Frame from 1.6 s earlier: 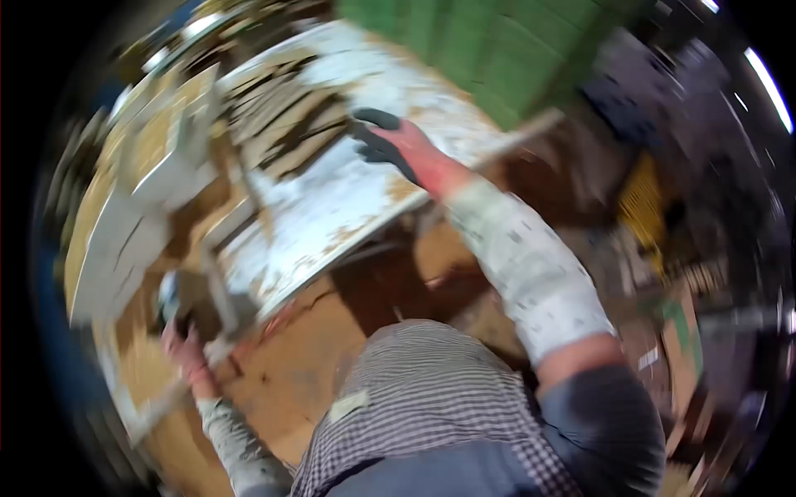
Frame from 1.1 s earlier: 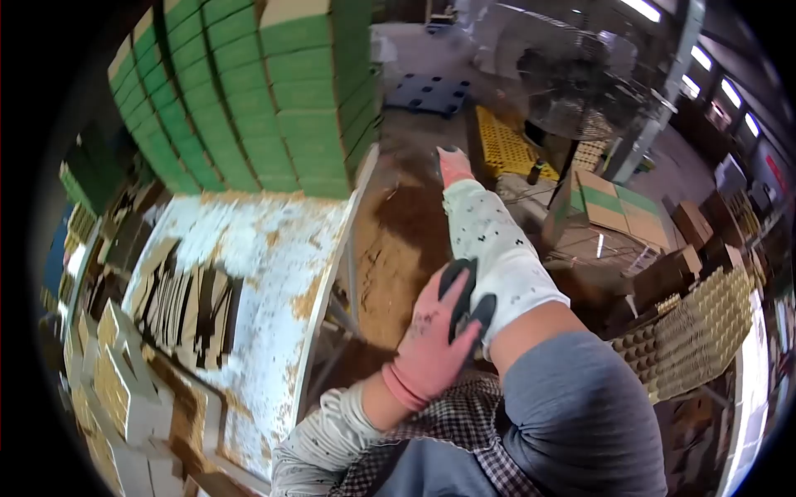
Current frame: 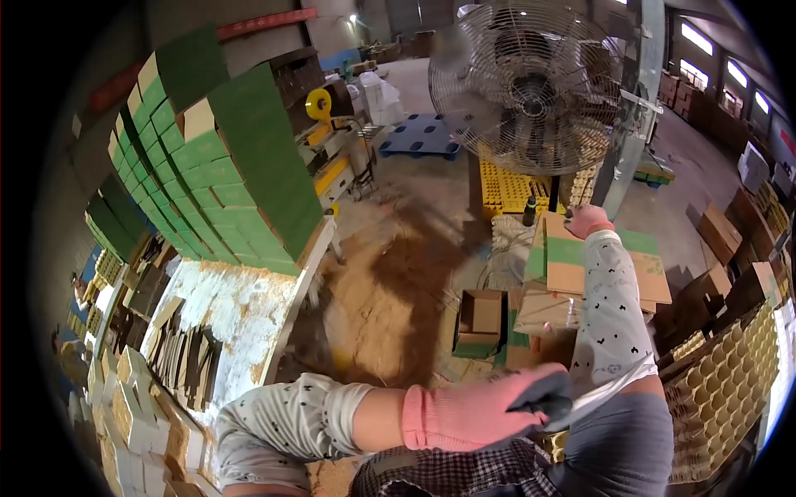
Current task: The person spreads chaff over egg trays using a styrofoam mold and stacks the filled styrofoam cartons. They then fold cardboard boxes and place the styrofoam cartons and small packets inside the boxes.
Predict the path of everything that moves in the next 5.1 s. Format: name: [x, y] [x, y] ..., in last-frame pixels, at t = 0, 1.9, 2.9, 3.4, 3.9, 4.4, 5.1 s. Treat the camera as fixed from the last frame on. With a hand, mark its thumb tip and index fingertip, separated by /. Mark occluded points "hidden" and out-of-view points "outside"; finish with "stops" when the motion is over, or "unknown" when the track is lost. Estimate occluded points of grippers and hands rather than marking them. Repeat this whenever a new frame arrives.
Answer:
bundle of flat green and brown boxes: [595, 258] [595, 258] [591, 260] [588, 250] [587, 270] [562, 272] [283, 398]
red and white plastic straps: hidden hidden [550, 297] [555, 275] hidden hidden [245, 393]
left hand: [547, 424]/[568, 370] [500, 399]/[536, 366] [546, 261]/[522, 239] [538, 228]/[537, 228] [520, 241]/[516, 235] [515, 283]/[517, 268] [246, 470]/[239, 458]
right hand: [569, 223]/[579, 214] [325, 380]/[323, 372] [658, 282]/[665, 287] [658, 274]/[655, 275] [666, 275]/[662, 276] [532, 231]/[528, 234] [254, 327]/[257, 325]

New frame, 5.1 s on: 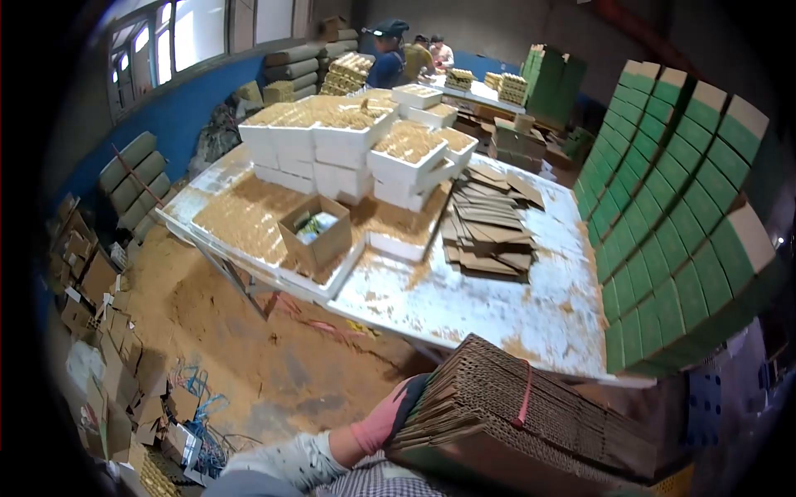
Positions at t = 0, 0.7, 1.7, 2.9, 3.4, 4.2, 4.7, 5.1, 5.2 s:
bundle of flat green and brown boxes: [510, 420] [457, 299] [451, 305] [451, 305] [451, 305] [442, 285] [444, 287] [454, 234] [454, 234]
red and white plastic straps: [526, 395] [412, 257] [240, 374] [198, 387] hidden hidden hidden hidden hidden
green and brown cardboard box: hidden hidden hidden hidden hidden hidden hidden [457, 222] [452, 259]
left hand: [423, 400]/[433, 381] [384, 280]/[389, 258] [246, 392]/[251, 389] [151, 414]/[147, 406] [145, 375]/[129, 364] [441, 235]/[435, 229] [450, 236]/[432, 237] [465, 202]/[471, 178] [462, 225]/[464, 201]
right hand: [593, 385]/[589, 379] [543, 295]/[536, 289] [494, 390]/[500, 397] [523, 317]/[545, 291] [539, 295]/[525, 300] [503, 288]/[508, 289] [512, 291]/[494, 298] [536, 163]/[545, 143] [497, 160]/[501, 140]

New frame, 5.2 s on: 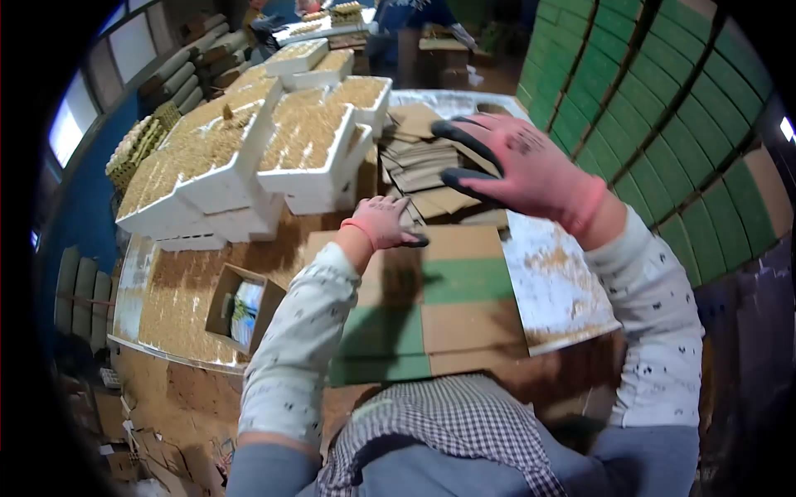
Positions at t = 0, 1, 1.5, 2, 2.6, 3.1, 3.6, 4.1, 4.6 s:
green and brown cardboard box: [423, 298] [412, 270] [441, 271] [372, 279] [359, 281] [380, 307] [380, 288] [371, 291] [371, 291]
chaff-filled styrofoam carton: [307, 145] [307, 145] [307, 145] [307, 145] [299, 145] [344, 207] [386, 303] [377, 305] [377, 305]
cardboard liner sheet: hidden hidden hidden hidden hidden hidden [467, 182] [455, 200] [461, 101]
left hand: [419, 246]/[407, 202] [352, 209]/[310, 175] [397, 186]/[375, 154] [259, 286]/[258, 255] [276, 297]/[276, 249] [296, 239]/[299, 214] [291, 255]/[295, 225] [250, 301]/[220, 284] [211, 317]/[198, 302]
right hand: [458, 181]/[452, 128] [445, 241]/[413, 161] [467, 206]/[462, 176] [464, 299]/[454, 269] [320, 142]/[326, 157] [417, 178]/[401, 164] [405, 237]/[397, 235] [447, 213]/[444, 197] [527, 123]/[526, 115]

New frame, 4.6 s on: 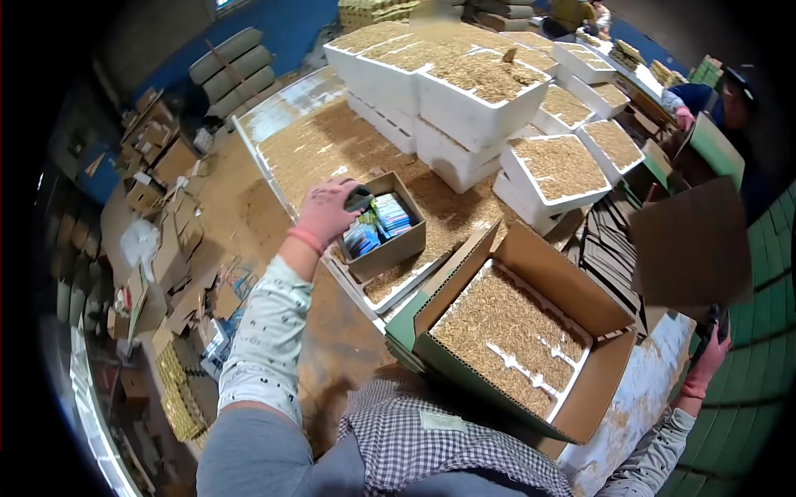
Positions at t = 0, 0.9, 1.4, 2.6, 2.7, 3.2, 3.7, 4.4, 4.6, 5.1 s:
green and brown cardboard box: [522, 335] [522, 335] [522, 335] [598, 446] [611, 454] [632, 459] stops
green and brown cardboard box: hidden hidden hidden [561, 381] [540, 372] [596, 333] [561, 339] [527, 357] [535, 300] [505, 323]
cardboard liner sheet: [690, 245] [708, 339] [578, 313] [590, 444] [626, 437] hidden hidden hidden hidden hidden
cardboard liner sheet: hidden [651, 263] hidden [607, 271] stops
small blue packet: [358, 205] [359, 175] hidden hidden hidden hidden hidden hidden hidden hidden
left hand: [360, 211]/[359, 186] [354, 181]/[349, 172] [514, 352]/[586, 316] [587, 373]/[594, 343] [562, 326]/[577, 291] [606, 330]/[646, 285] [555, 271]/[547, 197] [549, 276]/[536, 231] [416, 237]/[446, 224] [419, 296]/[429, 236]
right hand: [716, 319]/[719, 309] [720, 391]/[721, 371] [619, 400]/[631, 361] [602, 494]/[600, 477] outside/[599, 487] [668, 407]/[711, 383] [649, 306]/[699, 264] [633, 368]/[627, 351] [590, 418]/[614, 382] [562, 200]/[570, 211]

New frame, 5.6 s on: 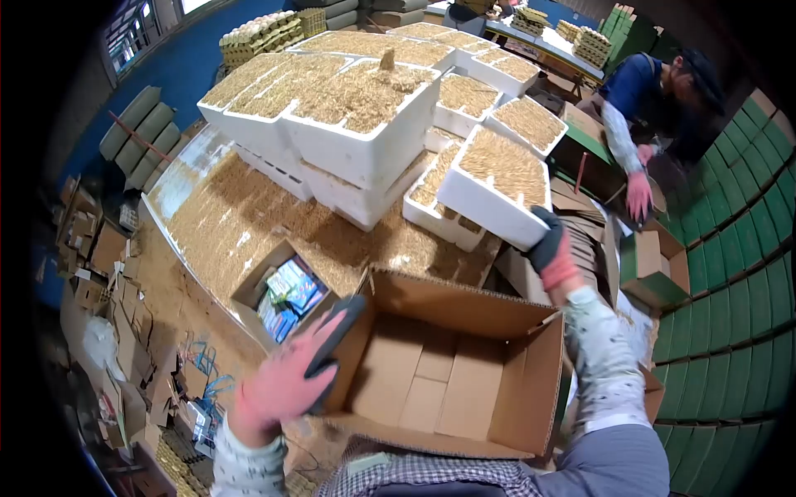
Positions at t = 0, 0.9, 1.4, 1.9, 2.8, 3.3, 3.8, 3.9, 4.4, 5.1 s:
green and brown cardboard box: [442, 367] [442, 367] [442, 367] [442, 367] [528, 442] [646, 430] [630, 425] stops
green and brown cardboard box: hidden hidden hidden hidden [479, 389] [479, 389] [547, 366] [569, 414] [517, 451] [498, 430]
chaff-filled styrofoam carton: [500, 180] [449, 371] [434, 379] hidden hidden hidden hidden hidden hidden hidden
cardboard liner sheet: [553, 269] [553, 269] [540, 274] [470, 424] [540, 464] [655, 415] hidden hidden hidden hidden
left hand: [334, 370]/[341, 308] [314, 322]/[306, 283] [267, 303]/[258, 284] [448, 428]/[468, 389] [507, 435]/[515, 389] [630, 363]/[629, 355] [536, 332]/[547, 289] [559, 385]/[589, 342] [480, 420]/[455, 329] [457, 379]/[438, 339]
right hand: [537, 208]/[529, 201] [516, 374]/[500, 355] [555, 294]/[579, 269] [485, 467]/[472, 458] [550, 493]/[565, 469] [618, 467]/[618, 458] [675, 450]/[719, 418] [625, 434]/[669, 386] [571, 410]/[607, 330] [589, 399]/[586, 369]

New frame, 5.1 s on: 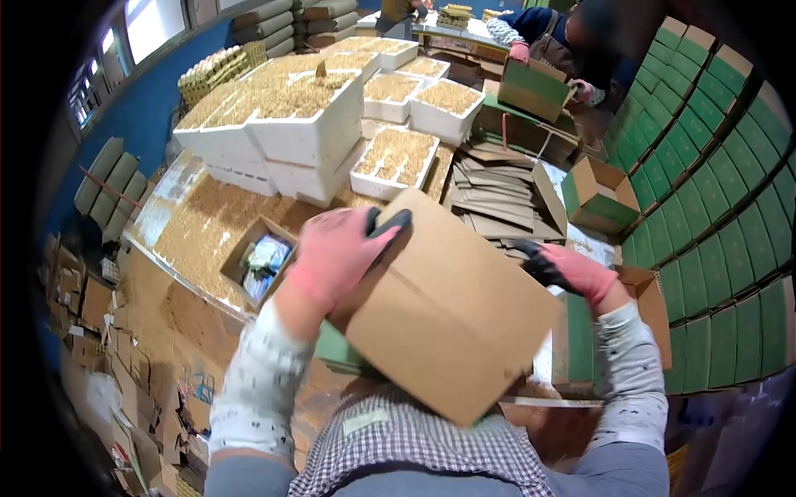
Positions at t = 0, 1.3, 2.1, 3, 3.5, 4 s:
green and brown cardboard box: [448, 304] [412, 285] [412, 285] [412, 285] [412, 285] [409, 297]
chaff-filled styrofoam carton: [396, 162] [410, 136] [435, 272] [407, 265] hidden hidden
cardboard liner sheet: hidden hidden [524, 214] [507, 154] [415, 305] [403, 307]
small blue packet: hidden hidden [263, 252] [383, 248] hidden hidden
left hand: [382, 228]/[366, 207] [337, 243]/[347, 218] [260, 268]/[261, 251] [331, 259]/[334, 204] [365, 298]/[372, 255] [358, 312]/[354, 269]
right hand: [524, 262]/[518, 245] [483, 154]/[469, 153] [463, 242]/[452, 228] [521, 197]/[517, 174] [452, 308]/[455, 300] [465, 309]/[493, 281]

